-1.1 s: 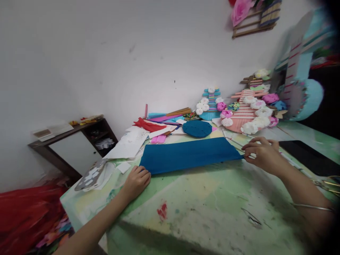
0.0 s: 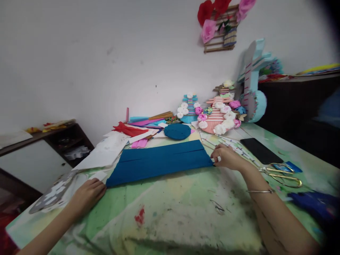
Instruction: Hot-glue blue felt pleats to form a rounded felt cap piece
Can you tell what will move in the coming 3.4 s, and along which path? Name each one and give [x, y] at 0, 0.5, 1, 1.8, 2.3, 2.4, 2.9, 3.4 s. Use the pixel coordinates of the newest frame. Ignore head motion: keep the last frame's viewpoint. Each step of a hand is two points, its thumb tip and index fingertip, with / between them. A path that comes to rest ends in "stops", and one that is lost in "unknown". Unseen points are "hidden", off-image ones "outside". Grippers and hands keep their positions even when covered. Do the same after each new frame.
green utility knife: hidden hidden [246, 168] [227, 149] [219, 143] [217, 144] [223, 144] [221, 145]
left hand: [107, 187]/[105, 192] [113, 175]/[113, 175] [154, 154]/[153, 150] [178, 159]/[177, 157] [198, 147]/[195, 144] [201, 144]/[199, 143] [220, 177]/[217, 176] [185, 131]/[186, 133]
right hand: [216, 164]/[216, 166] [225, 162]/[221, 164] [241, 167]/[243, 161] [232, 154]/[225, 149] [226, 150]/[220, 144] [224, 150]/[218, 145] [228, 150]/[222, 143] [227, 150]/[217, 145]

